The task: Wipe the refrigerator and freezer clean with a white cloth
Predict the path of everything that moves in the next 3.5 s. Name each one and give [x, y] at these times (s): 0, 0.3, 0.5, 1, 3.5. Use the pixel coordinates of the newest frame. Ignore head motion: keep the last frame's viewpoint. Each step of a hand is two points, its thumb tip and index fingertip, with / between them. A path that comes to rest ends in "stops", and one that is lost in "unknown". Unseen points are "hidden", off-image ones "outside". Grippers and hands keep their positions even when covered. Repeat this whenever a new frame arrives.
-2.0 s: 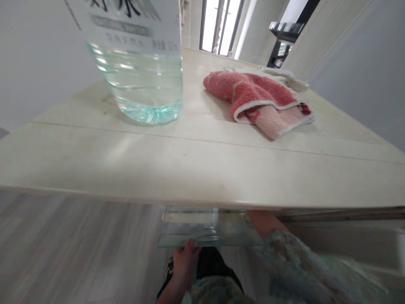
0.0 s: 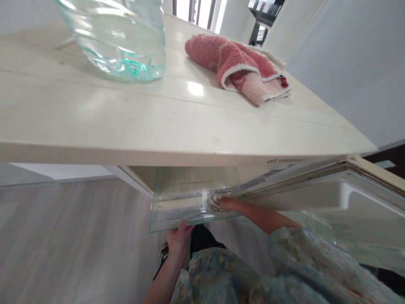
white cloth: hidden [167, 212] [170, 214] [195, 210] [253, 176]
left hand: [185, 221]/[182, 217] [184, 221]/[182, 218] [184, 221]/[183, 218] [184, 218]/[184, 216] [254, 171]/[250, 173]

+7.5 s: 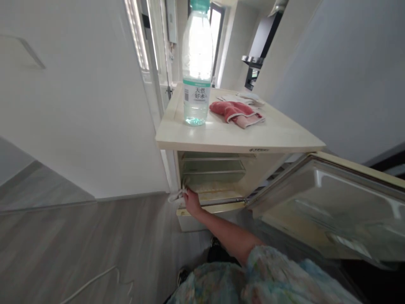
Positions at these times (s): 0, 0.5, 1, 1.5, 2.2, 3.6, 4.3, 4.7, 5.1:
white cloth: [178, 197] [270, 237] [324, 163] [392, 189] outside outside [401, 197] [319, 185] [299, 188]
cream refrigerator door: [329, 207] [329, 207] [327, 212] [307, 203] [301, 207] [303, 207] [310, 209] [312, 208] [309, 209]
right hand: [184, 195]/[181, 189] [282, 239]/[272, 235] [321, 177]/[313, 168] [397, 190]/[387, 190] outside outside [398, 206]/[391, 202] [305, 184]/[303, 178] [298, 191]/[295, 184]

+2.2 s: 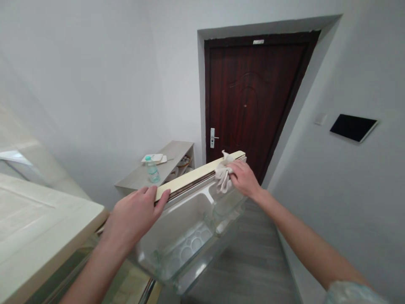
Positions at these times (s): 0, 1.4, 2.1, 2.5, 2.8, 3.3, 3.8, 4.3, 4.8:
white cloth: [225, 172] [263, 168] [203, 180] [166, 220] [159, 239] [179, 224] [189, 216] [183, 231] [177, 247]
cream refrigerator door: [193, 220] [193, 217] [198, 213] [198, 210] [197, 213] [198, 214] [198, 213] [197, 214] [197, 218]
right hand: [231, 172]/[226, 170] [259, 172]/[259, 170] [206, 188]/[204, 185] [152, 239]/[149, 232] [159, 247]/[155, 236] [179, 225]/[176, 214] [194, 215]/[191, 211] unknown

